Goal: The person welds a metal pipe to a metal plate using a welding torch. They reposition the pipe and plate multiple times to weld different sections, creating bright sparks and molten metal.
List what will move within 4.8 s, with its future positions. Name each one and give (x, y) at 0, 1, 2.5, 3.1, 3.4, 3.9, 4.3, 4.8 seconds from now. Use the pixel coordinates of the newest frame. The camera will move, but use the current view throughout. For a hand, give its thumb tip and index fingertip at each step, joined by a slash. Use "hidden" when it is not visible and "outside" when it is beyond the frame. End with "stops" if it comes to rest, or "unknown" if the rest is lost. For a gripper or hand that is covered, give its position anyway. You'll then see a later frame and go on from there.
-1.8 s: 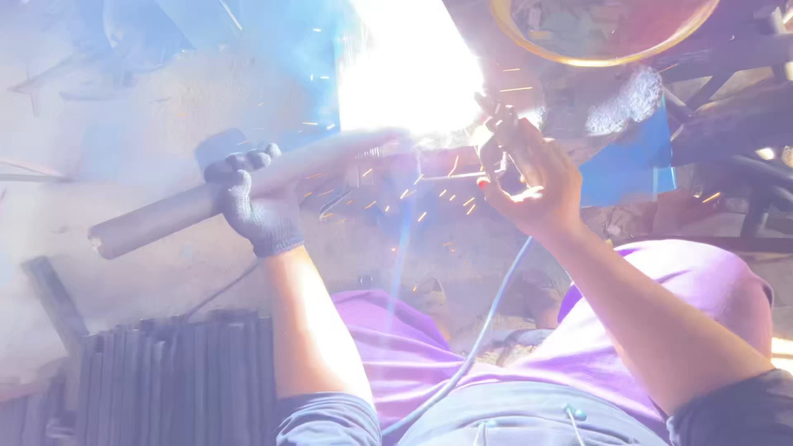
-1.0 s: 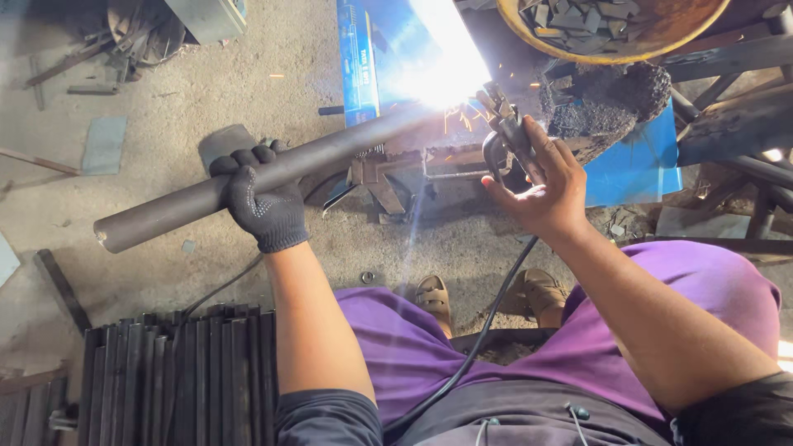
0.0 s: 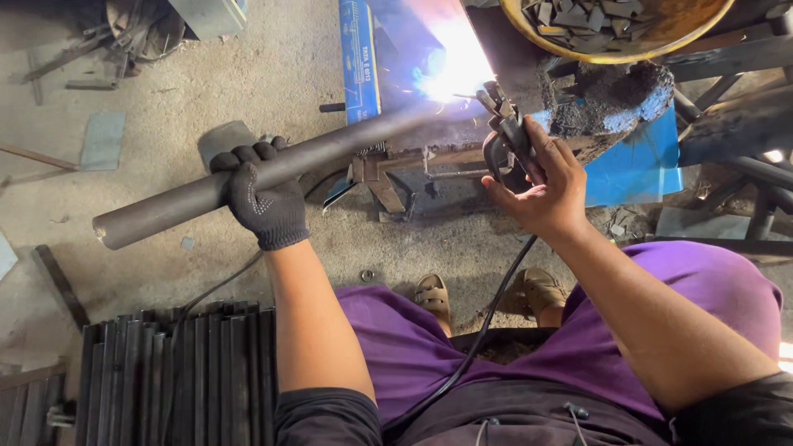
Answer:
metal pipe with attached curved plate: (351, 139) (351, 137) (371, 138) (372, 131) (375, 122) (374, 111) (377, 106) (385, 99)
left hand: (250, 169)/(231, 162) (249, 167)/(228, 162) (297, 148)/(265, 145) (313, 127)/(289, 118) (313, 109)/(285, 103) (311, 85)/(289, 87) (309, 67)/(290, 75) (321, 50)/(307, 67)
right hand: (486, 180)/(530, 114) (487, 179)/(530, 113) (493, 167)/(532, 101) (493, 169)/(513, 114) (493, 169)/(515, 116) (489, 172)/(519, 111) (484, 174)/(520, 115) (482, 181)/(521, 121)

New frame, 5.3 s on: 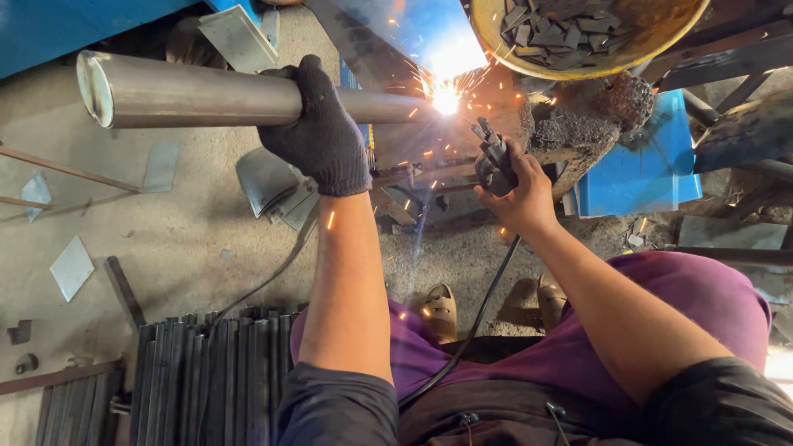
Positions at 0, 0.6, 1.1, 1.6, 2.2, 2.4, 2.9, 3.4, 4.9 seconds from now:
metal pipe with attached curved plate: (368, 107) (372, 101) (370, 101) (369, 103) (363, 101) (363, 100) (361, 100) (366, 108) (452, 136)
black welding electrode holder with cable: (496, 160) (492, 167) (487, 170) (482, 172) (481, 172) (480, 171) (483, 173) (501, 153) (779, 66)
left hand: (311, 63)/(308, 81) (316, 44)/(306, 65) (307, 46)/(302, 67) (302, 49)/(299, 70) (294, 49)/(300, 74) (294, 49)/(296, 72) (295, 52)/(298, 72) (298, 64)/(301, 86) (466, 195)/(476, 193)
right hand: (479, 190)/(507, 137) (477, 194)/(506, 141) (480, 197)/(495, 147) (479, 198)/(490, 151) (478, 198)/(491, 149) (478, 199)/(491, 150) (478, 198)/(493, 149) (481, 182)/(512, 132) outside/(770, 75)

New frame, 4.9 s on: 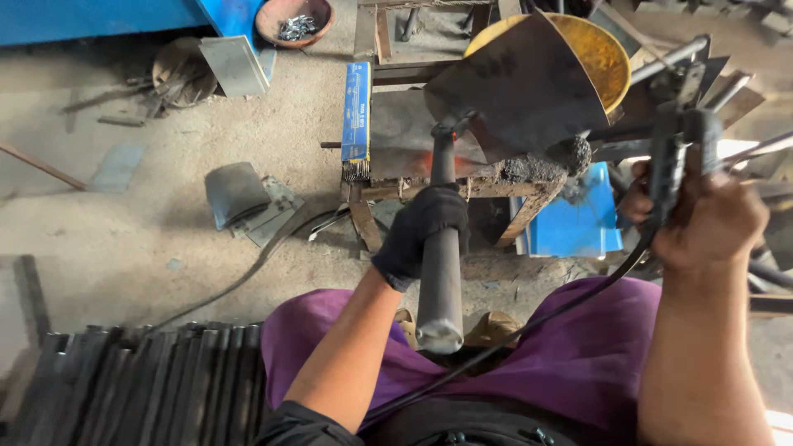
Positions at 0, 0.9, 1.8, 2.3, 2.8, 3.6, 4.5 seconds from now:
metal pipe with attached curved plate: (444, 167) (411, 174) (451, 204) (451, 206) (448, 206) (440, 204) (442, 203)
black welding electrode holder with cable: (675, 149) (558, 161) (534, 170) (506, 177) (507, 172) (500, 173) (510, 167)
left hand: (450, 220)/(459, 218) (426, 249)/(411, 235) (476, 321)/(481, 317) (470, 318)/(480, 307) (466, 311)/(482, 301) (456, 318)/(468, 298) (461, 315)/(470, 298)
right hand: (723, 171)/(669, 155) (535, 204)/(575, 152) (521, 213)/(551, 159) (496, 216)/(519, 166) (498, 202)/(529, 162) (492, 208)/(516, 163) (503, 202)/(529, 158)

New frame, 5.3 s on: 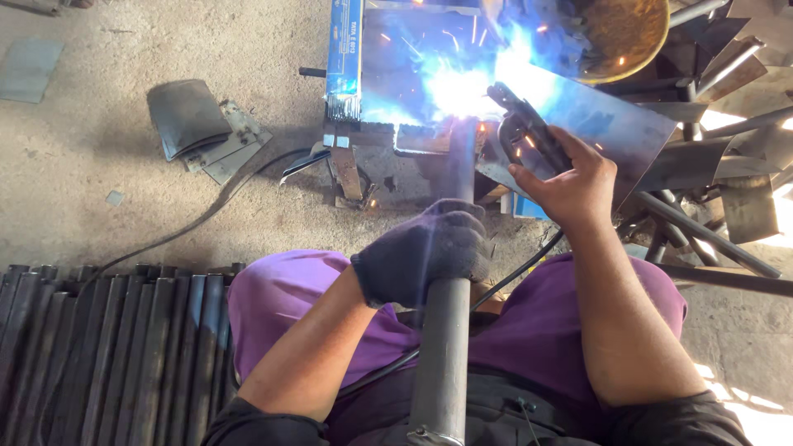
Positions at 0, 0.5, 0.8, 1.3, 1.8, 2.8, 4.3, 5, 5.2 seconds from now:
left hand: (463, 291)/(484, 274) (460, 293)/(481, 273) (464, 290)/(480, 268) (455, 287)/(467, 268) (458, 291)/(475, 271) (465, 291)/(477, 277) (464, 290)/(473, 276) (460, 278)/(468, 268) (460, 275)/(466, 268)

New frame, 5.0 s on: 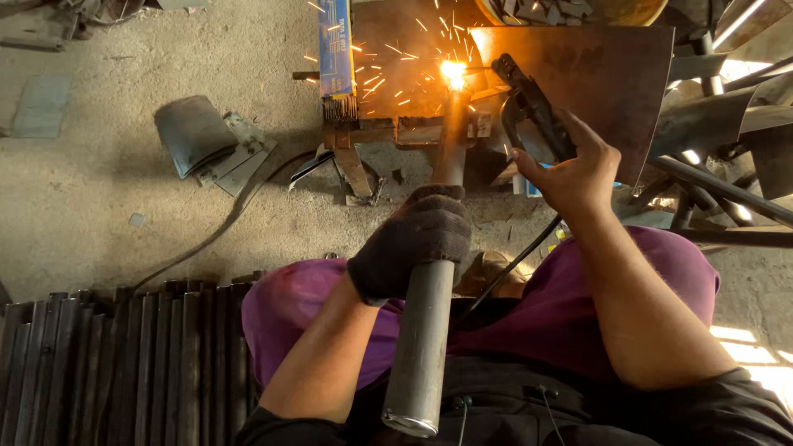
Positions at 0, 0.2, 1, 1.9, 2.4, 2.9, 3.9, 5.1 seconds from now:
left hand: (459, 269)/(465, 258) (460, 265)/(463, 258) (460, 266)/(464, 253) (467, 260)/(460, 249) (465, 261)/(459, 251) (459, 247)/(459, 232) (456, 256)/(461, 246) (463, 269)/(456, 252)
right hand: (519, 152)/(551, 114) (518, 154)/(557, 110) (515, 157)/(551, 115) (514, 162)/(551, 118) (518, 164)/(545, 130) (514, 160)/(544, 120) stops

